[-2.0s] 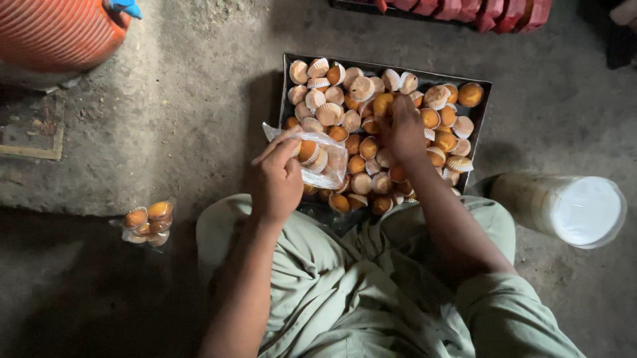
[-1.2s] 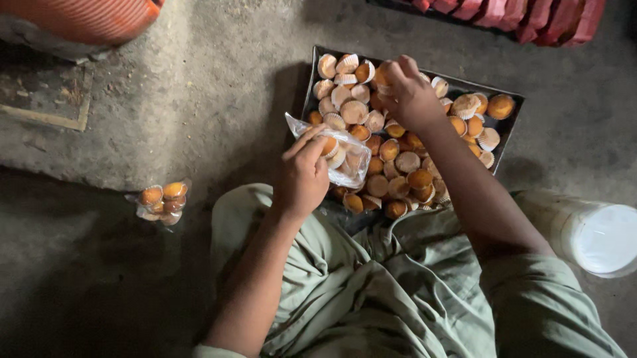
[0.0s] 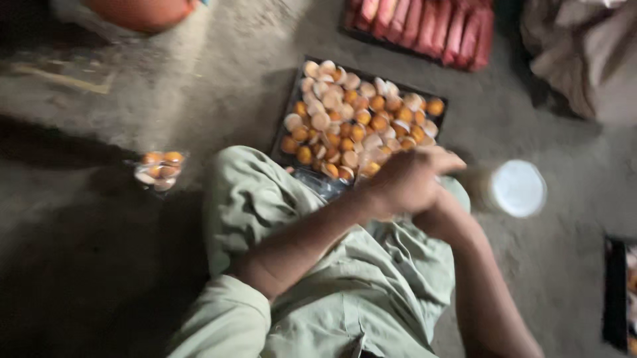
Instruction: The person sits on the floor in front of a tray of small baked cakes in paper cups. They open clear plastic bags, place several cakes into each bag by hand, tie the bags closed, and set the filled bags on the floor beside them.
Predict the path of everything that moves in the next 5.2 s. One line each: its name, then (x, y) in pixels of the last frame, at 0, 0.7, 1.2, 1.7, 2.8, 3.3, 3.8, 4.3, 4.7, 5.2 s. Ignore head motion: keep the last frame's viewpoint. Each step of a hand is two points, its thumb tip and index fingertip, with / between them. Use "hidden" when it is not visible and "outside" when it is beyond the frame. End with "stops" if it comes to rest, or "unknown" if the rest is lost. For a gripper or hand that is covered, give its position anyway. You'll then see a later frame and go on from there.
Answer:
clear plastic bag: (376, 159) (399, 215) (405, 223) (348, 251) (416, 235) (416, 241) (412, 228) (167, 174) (181, 185) (176, 182)
left hand: (440, 182)/(453, 174) (446, 269)/(448, 268) (394, 214)/(402, 214) (337, 257)/(331, 252) (421, 265)/(438, 221) (414, 260)/(442, 229) (409, 236)/(414, 239) (138, 168)/(143, 170) (155, 165)/(139, 161) (342, 156)/(341, 150)
right hand: (412, 202)/(407, 198) (416, 287)/(412, 267) (423, 251)/(429, 239) (372, 270)/(366, 255) (437, 252)/(448, 250) (421, 271)/(419, 256) (428, 247)/(424, 229) (366, 216)/(364, 203) (352, 194)/(354, 188) (342, 187)/(341, 162)

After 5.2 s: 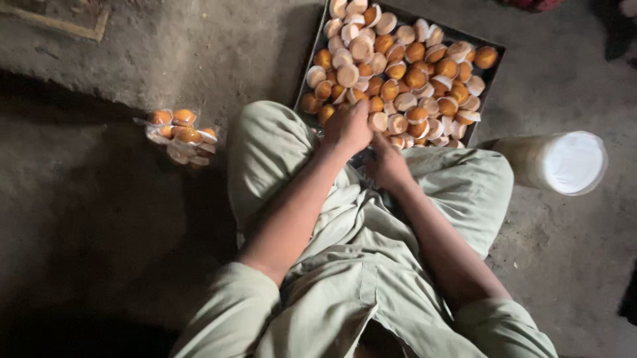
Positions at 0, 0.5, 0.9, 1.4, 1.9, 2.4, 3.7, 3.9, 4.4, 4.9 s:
clear plastic bag: (362, 157) (402, 138) (394, 118) (347, 109) (313, 100) (378, 141) (368, 54) (360, 48) (399, 83) (391, 98)
stack of small cakes in paper cups: hidden hidden hidden hidden hidden hidden (394, 113) (398, 117) (399, 133) (394, 142)
left hand: (368, 118)/(367, 111) (371, 154)/(367, 145) (348, 97)/(346, 108) (326, 74)/(326, 70) (323, 87)/(314, 83) (362, 122)/(359, 122) (364, 93)/(363, 68) (374, 90)/(374, 72) (390, 122)/(397, 110) (375, 133)/(385, 120)
right hand: (366, 153)/(366, 125) (439, 118)/(433, 121) (453, 125)/(457, 122) (338, 158)/(335, 148) (328, 165)/(325, 157) (403, 152)/(412, 139) (384, 126)/(389, 107) (389, 118)/(402, 106) (411, 136)/(423, 123) (403, 154)/(420, 144)

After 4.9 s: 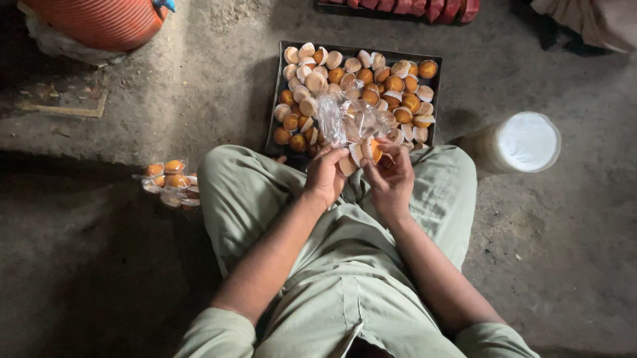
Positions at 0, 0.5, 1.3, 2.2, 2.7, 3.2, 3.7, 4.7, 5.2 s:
clear plastic bag: (350, 117) (345, 127) (372, 126) (301, 108) (312, 107) (310, 114) (313, 109) (369, 174) (425, 198)
stack of small cakes in paper cups: (359, 154) (390, 152) hidden (299, 110) (311, 110) (308, 116) (313, 113) hidden hidden
stack of small cakes in paper cups: hidden hidden hidden (398, 91) (407, 119) (401, 115) (385, 118) hidden hidden
left hand: (343, 150)/(351, 138) (333, 142)/(330, 145) (367, 145)/(385, 140) (289, 111)/(297, 90) (296, 109)/(305, 89) (295, 113)/(304, 95) (301, 111)/(311, 92) (375, 141)/(396, 126) (492, 238)/(493, 241)
right hand: (365, 162)/(379, 150) (374, 166)/(401, 148) (367, 168)/(366, 168) (389, 104)/(390, 97) (407, 121)/(413, 108) (394, 116)/(409, 105) (376, 130)/(387, 106) (383, 158)/(384, 155) (442, 218)/(460, 206)

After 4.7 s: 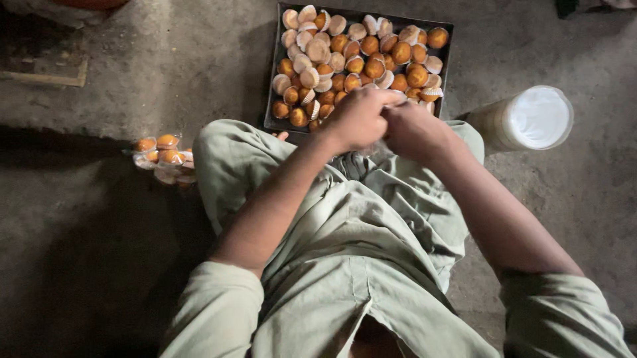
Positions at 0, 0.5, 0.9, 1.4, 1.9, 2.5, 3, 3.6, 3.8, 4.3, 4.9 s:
clear plastic bag: (373, 151) (429, 176) (420, 168) (445, 208) (387, 202) (364, 213) (423, 163) (431, 171) (432, 179) (425, 164) (307, 142)
left hand: (382, 116)/(405, 100) (498, 217)/(499, 221) (475, 221)/(472, 222) (433, 199)/(435, 195) (373, 205)/(378, 189) (349, 228)/(354, 237) (446, 208)/(456, 181) (430, 200)/(452, 174) (428, 200)/(455, 185) (442, 199)/(449, 205) (274, 132)/(277, 133)
right hand: (388, 134)/(389, 131) (444, 196)/(463, 184) (436, 218)/(438, 202) (445, 237)/(446, 226) (406, 217)/(403, 198) (398, 229)/(390, 211) (438, 198)/(448, 178) (443, 208)/(443, 197) (431, 225)/(421, 210) (446, 209)/(443, 196) (356, 176)/(344, 130)

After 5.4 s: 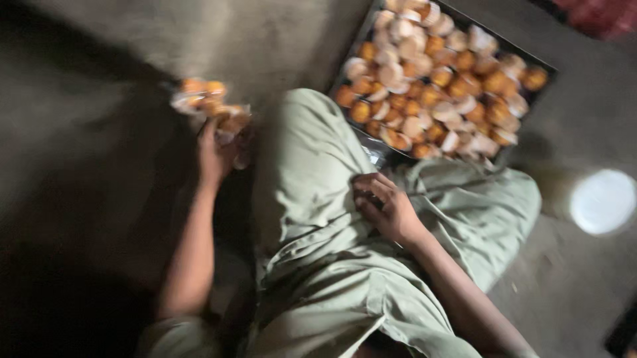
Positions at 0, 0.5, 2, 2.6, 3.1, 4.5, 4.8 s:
clear plastic bag: (232, 127) (208, 127) (224, 142) stops
clear plastic bag: hidden hidden (435, 155) (419, 126) (428, 168) (383, 65) (371, 51)
stack of small cakes in paper cups: hidden hidden hidden hidden hidden (409, 122) (434, 122)
left hand: (236, 136)/(225, 114) (261, 97)/(255, 79) (420, 136)/(416, 130) (406, 97)/(399, 99) (421, 166)/(427, 158) (378, 102)/(376, 68) (398, 102)/(394, 78)
right hand: (360, 202)/(357, 184) (366, 162)/(362, 160) (477, 147)/(483, 151) (443, 166)/(451, 160) (436, 160)/(441, 156) (399, 125)/(419, 104) (426, 123)/(448, 118)

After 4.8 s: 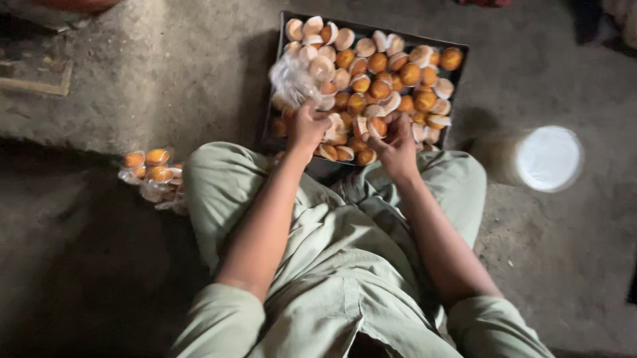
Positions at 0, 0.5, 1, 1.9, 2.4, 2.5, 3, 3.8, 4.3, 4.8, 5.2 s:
clear plastic bag: (295, 80) (360, 92) (363, 93) (379, 142) (382, 148) (372, 145) (285, 78) (274, 70) (277, 70) (284, 74) (311, 95)
stack of small cakes in paper cups: (370, 127) (366, 139) (371, 139) hidden hidden hidden (280, 88) (267, 79) (272, 79) (275, 80) (309, 98)
stack of small cakes in paper cups: hidden hidden hidden hidden hidden hidden (331, 149) (319, 131) (334, 109) (328, 66) (377, 95)
left hand: (335, 117)/(325, 97) (349, 129)/(358, 118) (358, 134)/(361, 121) (375, 165)/(391, 154) (371, 153)/(390, 151) (356, 144)/(377, 142) (266, 81)/(273, 58) (249, 78)/(253, 50) (252, 81)/(256, 53) (259, 86)/(266, 57) (292, 103)/(308, 79)
right hand: (363, 130)/(382, 120) (365, 151)/(386, 137) (365, 151)/(385, 133) (376, 177)/(366, 159) (358, 169)/(354, 161) (358, 168)/(356, 163) (326, 157)/(332, 147) (316, 141)/(321, 122) (324, 113)/(337, 105) (327, 81)/(330, 59) (362, 116)/(402, 81)

